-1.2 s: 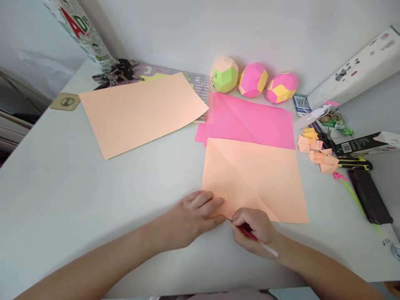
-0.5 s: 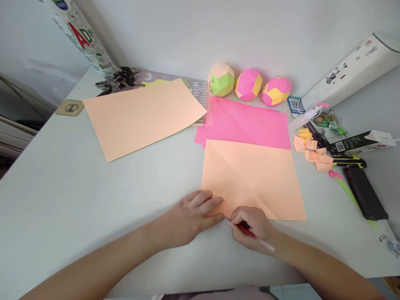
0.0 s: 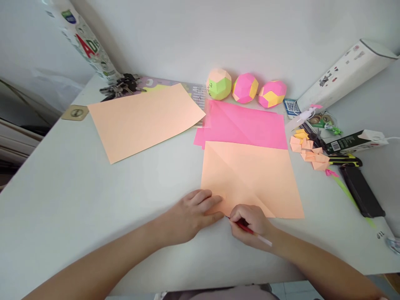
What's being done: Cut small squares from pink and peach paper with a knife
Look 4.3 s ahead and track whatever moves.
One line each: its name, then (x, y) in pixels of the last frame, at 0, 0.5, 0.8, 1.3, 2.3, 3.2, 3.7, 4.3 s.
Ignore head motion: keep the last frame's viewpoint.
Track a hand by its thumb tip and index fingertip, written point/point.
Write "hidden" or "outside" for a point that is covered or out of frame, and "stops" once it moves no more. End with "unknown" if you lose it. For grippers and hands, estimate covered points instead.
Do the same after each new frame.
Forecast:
red and white craft knife: (248, 231) (251, 220) (250, 222) (257, 210) (271, 215) (261, 213) stops
small peach paper piece: hidden (221, 208) (221, 208) (216, 205) (247, 209) (237, 205) stops
left hand: (205, 214)/(225, 214) (208, 210)/(219, 215) (210, 208)/(216, 212) (210, 205)/(207, 202) (232, 204)/(234, 193) (224, 201)/(225, 204) (224, 201)/(228, 203) (223, 203)/(226, 208)
right hand: (235, 222)/(238, 227) (235, 221)/(239, 220) (237, 223)/(240, 221) (244, 212)/(248, 208) (254, 210)/(251, 210) (246, 203)/(244, 206) stops

